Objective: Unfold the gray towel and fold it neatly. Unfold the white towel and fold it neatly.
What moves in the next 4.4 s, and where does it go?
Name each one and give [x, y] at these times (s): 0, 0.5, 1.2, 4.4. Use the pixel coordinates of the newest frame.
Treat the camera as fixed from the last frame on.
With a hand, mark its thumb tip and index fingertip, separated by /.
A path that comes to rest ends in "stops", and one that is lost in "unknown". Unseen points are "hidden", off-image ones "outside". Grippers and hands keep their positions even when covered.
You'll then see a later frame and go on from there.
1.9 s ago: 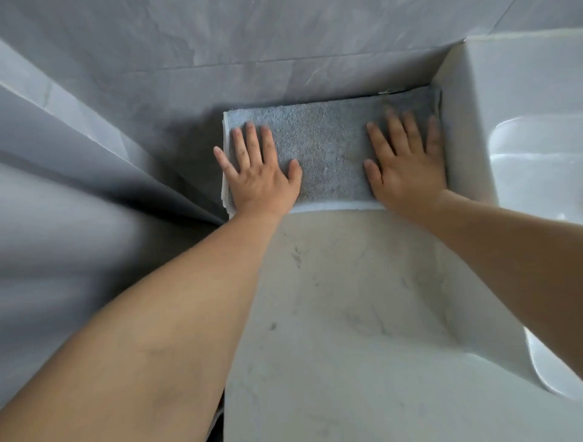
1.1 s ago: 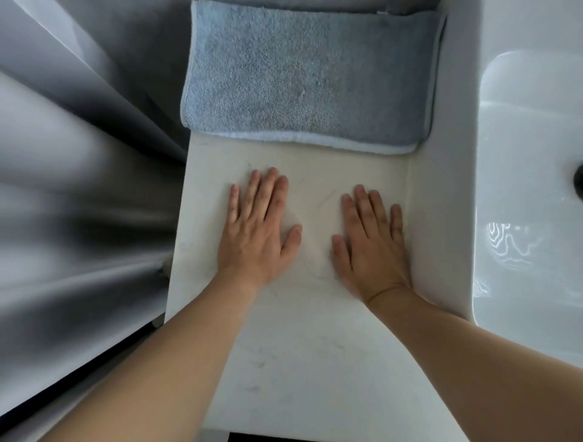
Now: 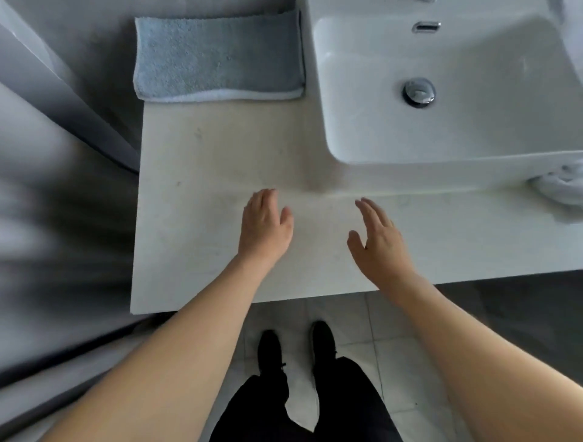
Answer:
white hand towel: hidden outside outside [286, 176]
left hand: [283, 208]/[272, 194] [494, 209]/[478, 190] outside [223, 187]/[217, 152]
right hand: [353, 232]/[358, 202] [565, 237]/[571, 209] outside [310, 201]/[321, 137]

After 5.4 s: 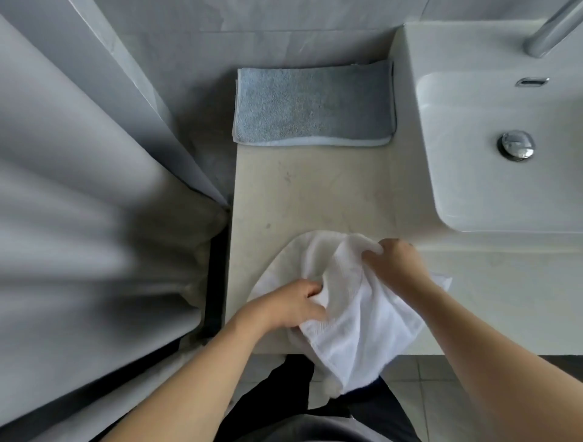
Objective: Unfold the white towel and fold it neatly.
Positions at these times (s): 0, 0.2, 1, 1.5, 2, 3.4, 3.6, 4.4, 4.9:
white hand towel: [351, 305] [341, 298] [299, 164] [300, 165] [301, 148] [302, 150] [305, 158] [319, 199] [317, 196]
left hand: [330, 314]/[336, 307] [290, 269]/[283, 272] [226, 74]/[229, 77] [248, 70]/[245, 65] [236, 109]/[224, 113] [269, 229]/[261, 230] [235, 218]/[239, 220] [243, 293]/[245, 296] [285, 260]/[271, 235]
right hand: [368, 254]/[377, 266] [369, 247]/[380, 252] [401, 52]/[403, 47] [373, 80]/[373, 80] [370, 140]/[390, 124] [334, 188]/[336, 195] [364, 179]/[362, 180] [415, 293]/[407, 294] [362, 253]/[368, 209]

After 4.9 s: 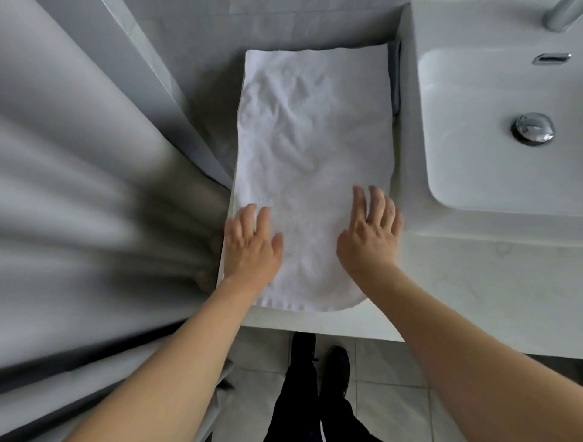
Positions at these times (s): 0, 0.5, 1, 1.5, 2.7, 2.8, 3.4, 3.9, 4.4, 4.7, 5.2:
white hand towel: [314, 178] [314, 178] [319, 172] [317, 180] [317, 179] [318, 175] [315, 178] [313, 181] [309, 188] [311, 187] [315, 187]
left hand: [276, 236]/[264, 211] [277, 239]/[259, 209] [307, 187]/[298, 159] [339, 134]/[338, 103] [325, 104]/[311, 79] [326, 115]/[315, 86] [303, 221]/[298, 190] [302, 214]/[297, 188] [279, 275]/[262, 239] [285, 270]/[260, 232] [270, 297]/[277, 247]
right hand: [353, 232]/[361, 187] [364, 230]/[377, 203] [342, 194]/[355, 168] [341, 192]/[354, 163] [342, 192]/[355, 165] [342, 192]/[354, 164] [345, 191]/[353, 165] [351, 283]/[354, 246] [347, 280]/[361, 241] [354, 279]/[370, 242] [363, 327]/[349, 297]

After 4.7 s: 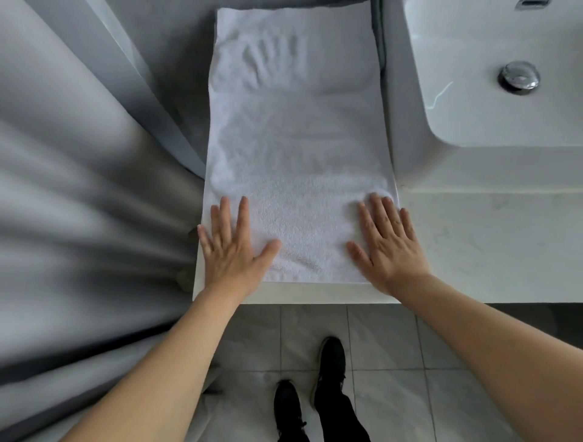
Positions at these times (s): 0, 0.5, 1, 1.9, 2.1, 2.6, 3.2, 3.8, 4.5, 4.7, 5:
white hand towel: [298, 141] [302, 138] [297, 109] [299, 71] [298, 75] [303, 70] [296, 59] [298, 60] [297, 57] [299, 64] [297, 55]
left hand: [275, 238]/[243, 197] [259, 270]/[263, 213] [227, 195]/[232, 179] [229, 6]/[225, 12] [231, 19]/[224, 24] [231, 10]/[231, 23] [226, 60]/[229, 76] [231, 70]/[218, 97] [226, 65]/[213, 87] [229, 80]/[225, 95] [217, 94]/[220, 97]
right hand: [351, 240]/[365, 201] [364, 291]/[347, 262] [376, 189]/[365, 188] outside [368, 15]/[372, 10] outside [283, 35]/[280, 20] [283, 36]/[280, 19] [337, 115]/[362, 114] [347, 101]/[351, 124] [356, 84]/[358, 94]

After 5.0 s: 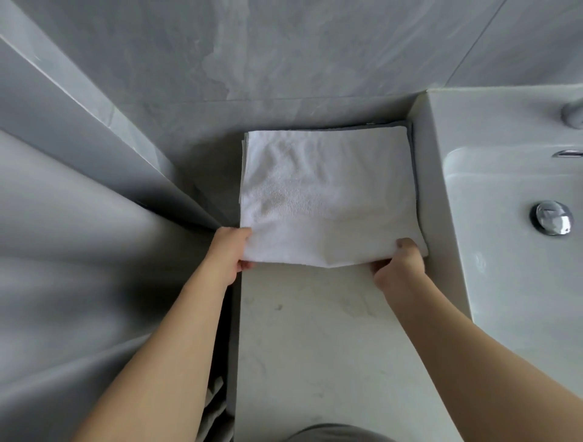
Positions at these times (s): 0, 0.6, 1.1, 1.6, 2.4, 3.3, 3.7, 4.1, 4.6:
white hand towel: [331, 198] [326, 173] [326, 160] stops
left hand: [249, 229]/[252, 229] [243, 176]/[246, 169] [250, 143]/[249, 155] [253, 139]/[254, 153] [289, 167]/[275, 139] [315, 254]/[302, 224] [368, 302]/[354, 276] [495, 372]/[469, 340] outside
right hand: [391, 232]/[391, 234] [419, 171]/[399, 168] [406, 129]/[385, 144] [363, 164]/[365, 134] [358, 162]/[364, 134] [377, 285]/[380, 249] [420, 350]/[414, 313] [575, 415]/[566, 371] outside

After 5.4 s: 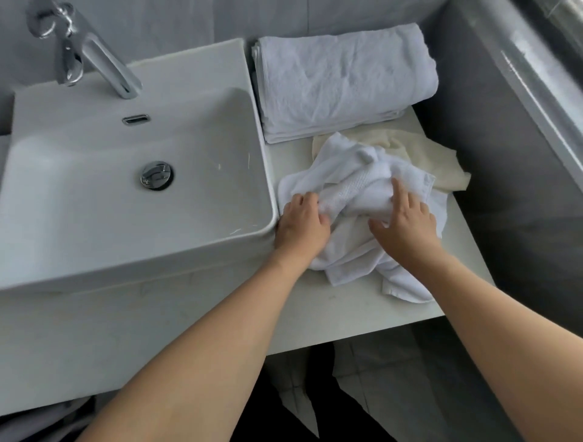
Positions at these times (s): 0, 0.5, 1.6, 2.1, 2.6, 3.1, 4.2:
white ribbed towel: [360, 182] [358, 192] [77, 336] outside outside outside [7, 213]
left hand: [317, 212]/[312, 205] [330, 213]/[328, 207] outside outside outside outside outside
right hand: [371, 217]/[397, 176] [406, 185]/[402, 177] [56, 356]/[84, 331] outside outside outside [42, 153]/[63, 151]

